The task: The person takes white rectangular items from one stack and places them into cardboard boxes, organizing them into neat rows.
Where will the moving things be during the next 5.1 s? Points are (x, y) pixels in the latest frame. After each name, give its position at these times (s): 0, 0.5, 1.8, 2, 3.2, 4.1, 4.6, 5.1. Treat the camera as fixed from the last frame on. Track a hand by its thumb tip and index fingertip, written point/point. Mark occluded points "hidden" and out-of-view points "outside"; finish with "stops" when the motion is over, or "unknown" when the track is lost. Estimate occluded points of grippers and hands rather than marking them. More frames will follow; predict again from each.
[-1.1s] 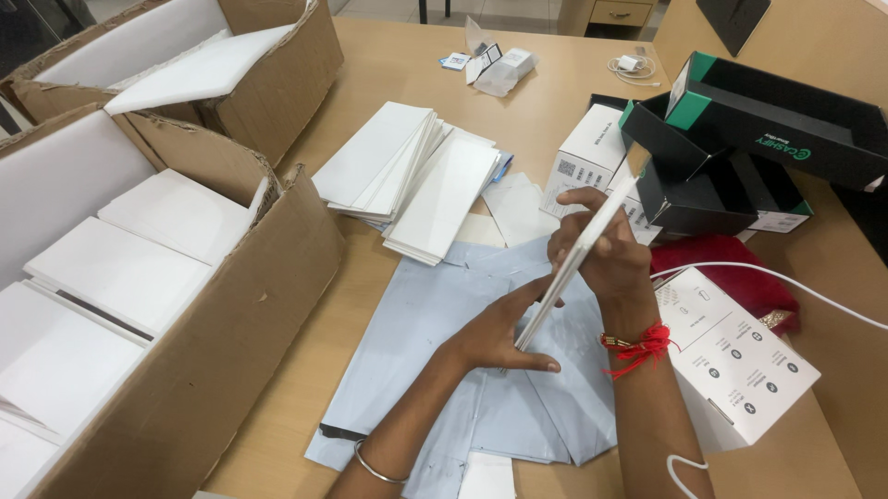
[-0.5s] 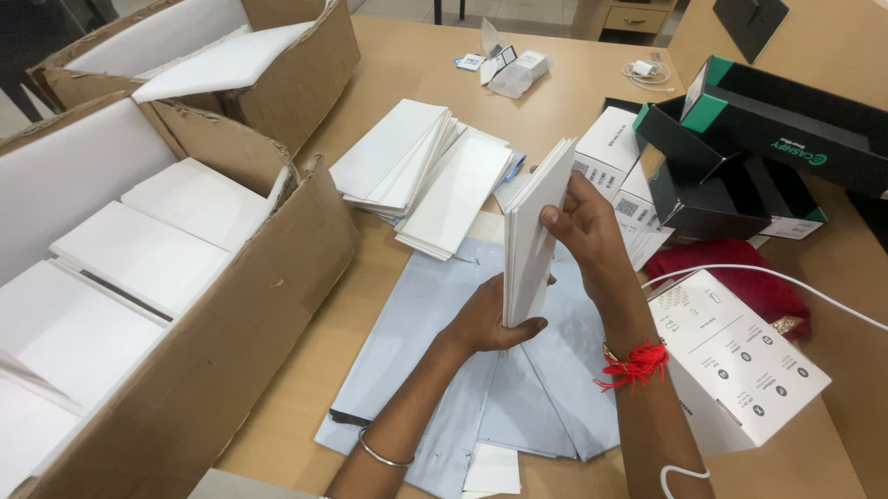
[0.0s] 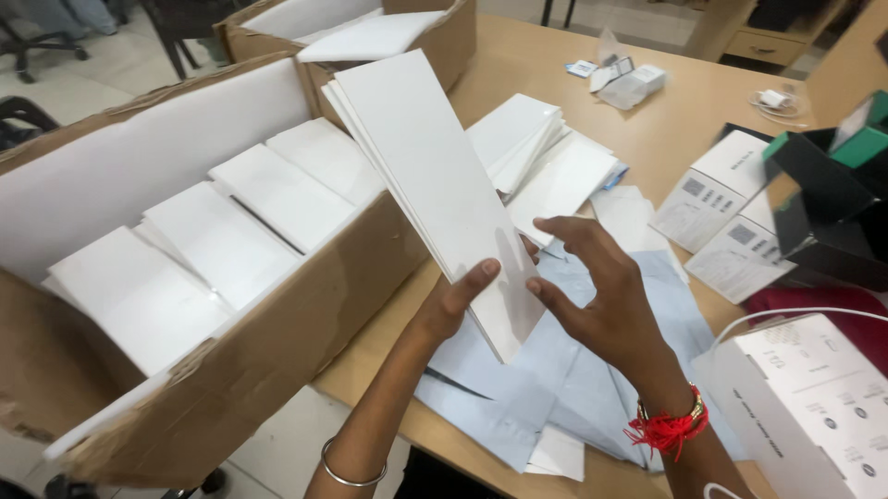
stack of white rectangular cards: (433, 205) (318, 242) (151, 316) (164, 316) stops
bunch of white rectangular cards: (566, 183) (566, 183) (566, 183) (566, 183) (571, 175) (568, 195) (580, 203) (584, 221)
left hand: (495, 266)/(519, 243) (329, 247)/(395, 242) (317, 356)/(284, 351) (312, 358)/(274, 325) (565, 221)/(547, 172) (562, 242)/(538, 192) (567, 257)/(545, 217) (567, 277)/(544, 228)
right hand: (527, 282)/(541, 223) (413, 307)/(361, 289) (200, 373)/(178, 343) (220, 299)/(209, 279) (595, 254)/(586, 254) (598, 254)/(588, 254) (604, 253)/(594, 251) (605, 252)/(595, 247)

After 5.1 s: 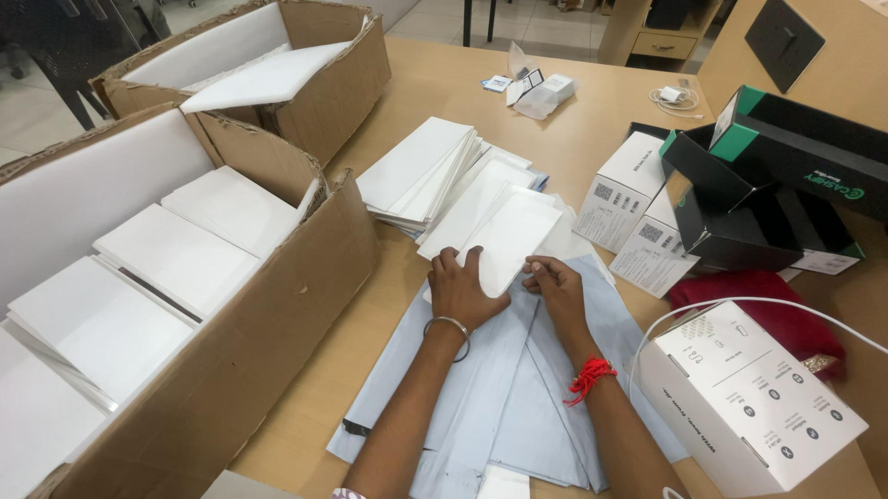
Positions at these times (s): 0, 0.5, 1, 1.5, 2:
bunch of white rectangular cards: (509, 238) (520, 240) (532, 291) (530, 290) (535, 314)
left hand: (503, 296)/(474, 249) (507, 300)/(478, 242) (535, 291)/(498, 253) (512, 282)/(479, 249) (503, 275)/(481, 252)
right hand: (536, 266)/(527, 262) (547, 262)/(548, 248) (550, 271)/(577, 244) (553, 270)/(577, 242) (559, 263)/(564, 255)

